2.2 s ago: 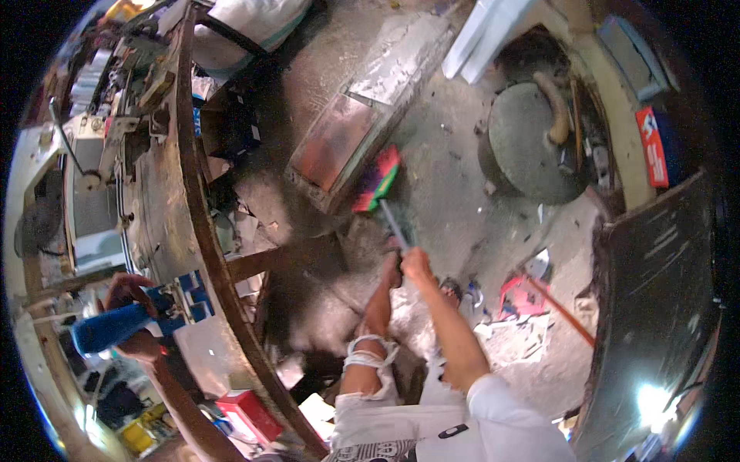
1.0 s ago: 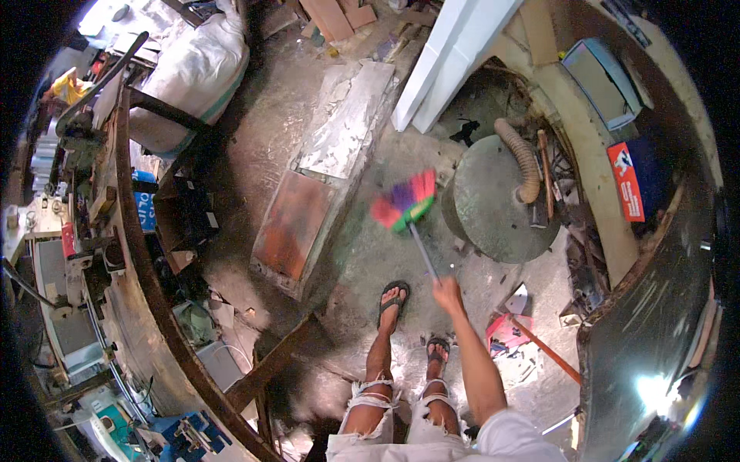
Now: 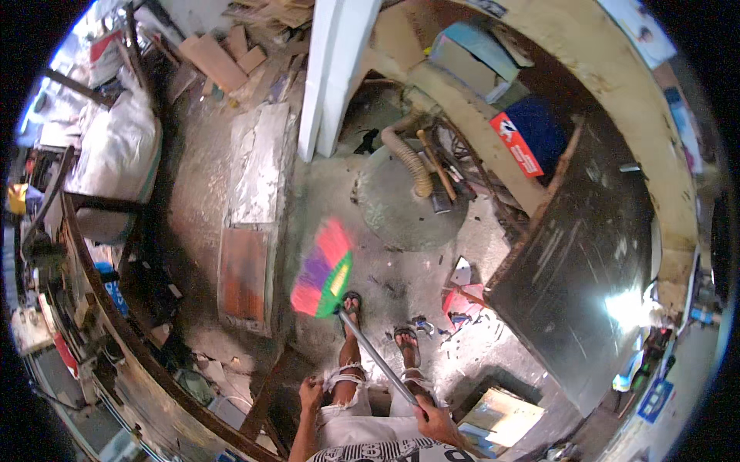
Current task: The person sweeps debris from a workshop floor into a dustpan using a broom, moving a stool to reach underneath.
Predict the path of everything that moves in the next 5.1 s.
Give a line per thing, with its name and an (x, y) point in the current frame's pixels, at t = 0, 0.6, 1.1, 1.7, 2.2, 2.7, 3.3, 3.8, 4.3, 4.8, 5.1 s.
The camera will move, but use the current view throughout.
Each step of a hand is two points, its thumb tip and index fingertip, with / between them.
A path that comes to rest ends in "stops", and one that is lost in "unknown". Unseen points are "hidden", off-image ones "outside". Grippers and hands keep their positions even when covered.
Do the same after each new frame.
multicolored broom with grey handle: (343, 314) (435, 312) (431, 329) (352, 318) (445, 339) (462, 382) (480, 401) (476, 426) (494, 371) (443, 321) (482, 330)
red dustpan with orange handle: (464, 304) (464, 304) (464, 304) (464, 304) (464, 304) (464, 314) (464, 327) (399, 307) (381, 278) (352, 319) (351, 302)
left hand: (320, 378)/(312, 373) (318, 333)/(315, 327) (247, 382)/(267, 365) outside outside (506, 333)/(511, 321) (474, 386)/(482, 382) (372, 336)/(376, 328) (319, 290)/(329, 288) (328, 354)/(325, 343) (321, 342)/(317, 334)
right hand: (416, 397)/(416, 389) (453, 433)/(452, 431) (449, 432)/(444, 431) (384, 334)/(387, 330) (465, 395)/(465, 392) (449, 451)/(452, 449) (460, 401)/(458, 404) (453, 434)/(450, 437) (446, 425)/(442, 421) (436, 368)/(436, 369) (458, 384)/(454, 382)

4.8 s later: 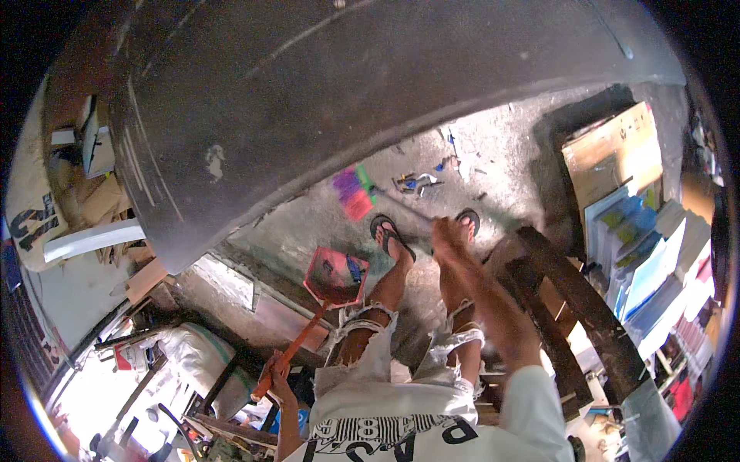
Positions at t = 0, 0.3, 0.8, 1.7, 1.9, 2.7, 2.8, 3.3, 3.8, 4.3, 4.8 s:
multicolored broom with grey handle: (375, 191) (366, 171) (395, 155) (486, 105) (495, 92) (510, 133) (535, 140) (551, 148) (409, 177) (477, 198) (413, 216)
red dustpan with orange handle: (335, 278) (319, 270) (320, 225) (382, 170) (403, 144) (364, 150) (367, 152) (381, 156) (373, 162) (351, 173) (349, 179)
left hand: (276, 365)/(273, 357) (261, 365)/(262, 359) (252, 335)/(252, 328) (283, 258)/(284, 252) (288, 224)/(286, 218) (233, 221)/(227, 204) (235, 220)/(232, 207) (259, 188)/(258, 176) (281, 171)/(276, 155) (258, 197)/(253, 182) (252, 197)/(245, 183)
right hand: (435, 230)/(441, 229) (424, 256)/(428, 252) (428, 229)/(433, 224) (495, 138)/(500, 143) (501, 154)/(507, 154) (538, 210)/(538, 216) (552, 245)/(553, 248) (548, 217)/(552, 214) (410, 251)/(413, 255) (475, 313)/(476, 309) (386, 284)/(389, 282)

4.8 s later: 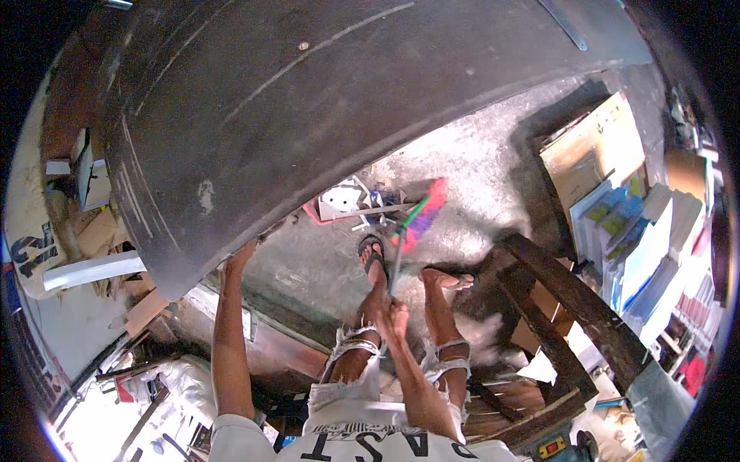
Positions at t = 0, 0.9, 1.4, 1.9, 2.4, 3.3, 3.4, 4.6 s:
multicolored broom with grey handle: (402, 234) (410, 200) (357, 221) (451, 159) (464, 152) (414, 193) (414, 187) (457, 149)
red dustpan with orange handle: (338, 203) (320, 223) (321, 227) (330, 218) (330, 218) (330, 218) (330, 218) (317, 231)
long white paper strip: hidden hidden hidden hidden hidden (292, 261) (296, 268) (233, 284)
left hand: (246, 226)/(239, 212) (254, 269)/(260, 265) (266, 292)/(265, 291) (354, 225)/(339, 219) (342, 222)/(329, 215) (326, 316)/(314, 305) (329, 321)/(317, 313) (251, 286)/(252, 289)
right hand: (381, 302)/(384, 301) (430, 307)/(428, 303) (380, 307)/(380, 303) (486, 271)/(489, 264) (488, 260)/(487, 257) (462, 303)/(466, 302) (461, 293)/(466, 290) (462, 182)/(465, 177)

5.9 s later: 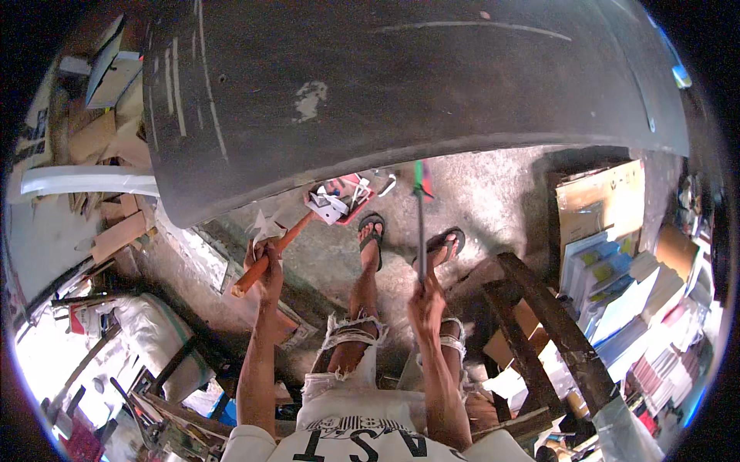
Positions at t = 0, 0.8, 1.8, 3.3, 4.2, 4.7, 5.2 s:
multicolored broom with grey handle: (419, 195) (382, 189) (436, 186) (376, 198) (329, 245) (392, 230) (333, 240)
red dustpan with orange handle: (339, 200) (320, 211) (335, 214) (318, 223) (308, 231) (285, 233) (274, 276)
long white paper strip: (261, 226) (248, 233) (274, 226) (263, 244) (254, 251) (234, 309) (193, 360)
left hand: (266, 247)/(266, 247) (265, 264)/(263, 263) (279, 247)/(278, 246) (266, 282)/(259, 276) (251, 299)/(249, 298) (253, 362)/(252, 360) (235, 386)/(236, 379)
right hand: (418, 281)/(418, 279) (400, 270)/(407, 258) (440, 206)/(443, 204) (390, 242)/(393, 237) (363, 316)/(361, 308) (450, 332)/(454, 323) (391, 252)/(394, 251)

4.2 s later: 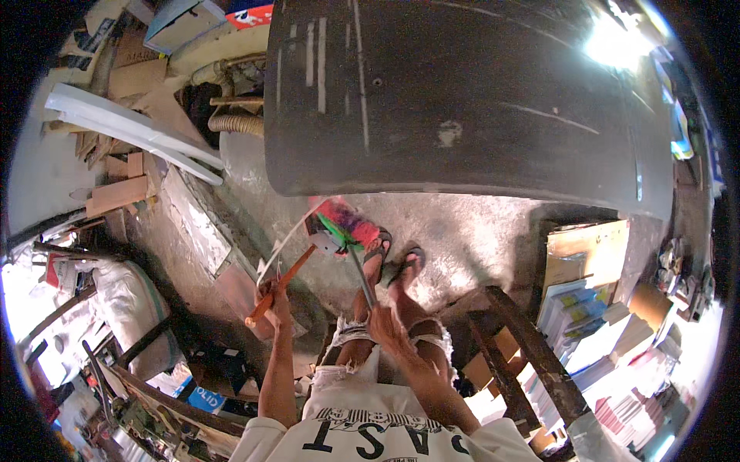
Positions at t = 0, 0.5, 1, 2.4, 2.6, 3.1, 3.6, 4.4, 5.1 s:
multicolored broom with grey handle: (351, 249) (422, 245) (352, 246) (473, 293) (383, 270) (153, 238) (108, 232) (64, 314) (72, 353)
red dustpan with orange handle: (330, 233) (306, 233) (290, 270) (211, 310) (184, 322) (97, 336) (52, 316) (54, 364) (74, 390)
long white paper strip: (283, 240) (245, 294) (191, 339) (179, 419) (191, 423) (136, 418) (77, 393) (73, 418) (88, 414)
left hand: (270, 286)/(268, 285) (255, 350)/(253, 348) (232, 372)/(233, 366) (219, 403)/(218, 403) (205, 401)/(206, 401) (121, 381)/(125, 385) (57, 353)/(58, 352) (62, 401)/(64, 402) (79, 399)/(79, 399)
right hand: (372, 321)/(371, 312) (457, 339)/(461, 332) (402, 267)/(405, 267) (476, 276)/(482, 277) (446, 256)/(457, 254) (180, 209)/(194, 189) (109, 197)/(115, 180) (51, 282)/(52, 276) (54, 331)/(53, 327)

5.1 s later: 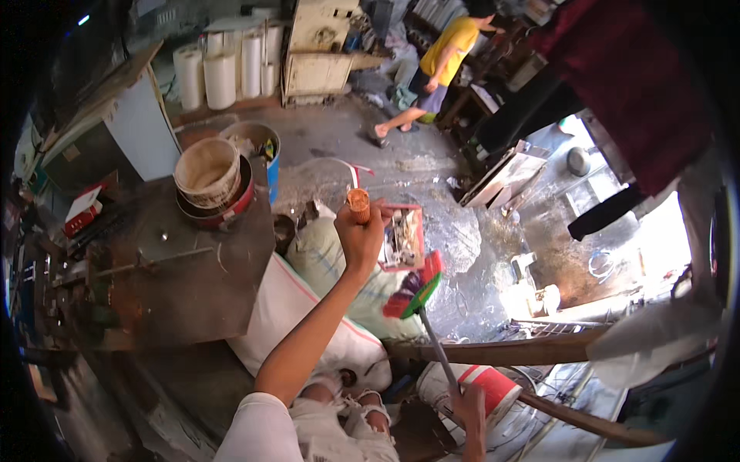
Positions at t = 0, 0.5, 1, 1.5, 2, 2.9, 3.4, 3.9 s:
multicolored broom with grey handle: (421, 312) (438, 249) (444, 207) (460, 200) (407, 180) (375, 175) (375, 176) (356, 154)
red dustpan with orange handle: (397, 237) (405, 158) (370, 89) (321, 73) (271, 108) (261, 140) (262, 124) (312, 161)
long white paper strip: (333, 162) (321, 109) (306, 79) (254, 59) (254, 143) (323, 182) (334, 193) (339, 187)
left hand: (375, 206)/(376, 207) (371, 126)/(368, 128) (343, 80)/(346, 84) (296, 56)/(297, 60) (328, 151)/(328, 144) (322, 194)/(315, 195) (349, 207)/(343, 209) (346, 204)/(345, 207)
right hand: (456, 386)/(459, 387) (461, 284)/(465, 293) (495, 230)/(501, 237) (504, 208)/(511, 213) (452, 178)/(457, 180) (423, 167)/(428, 169) (420, 168)/(426, 168) (397, 154)/(401, 153)

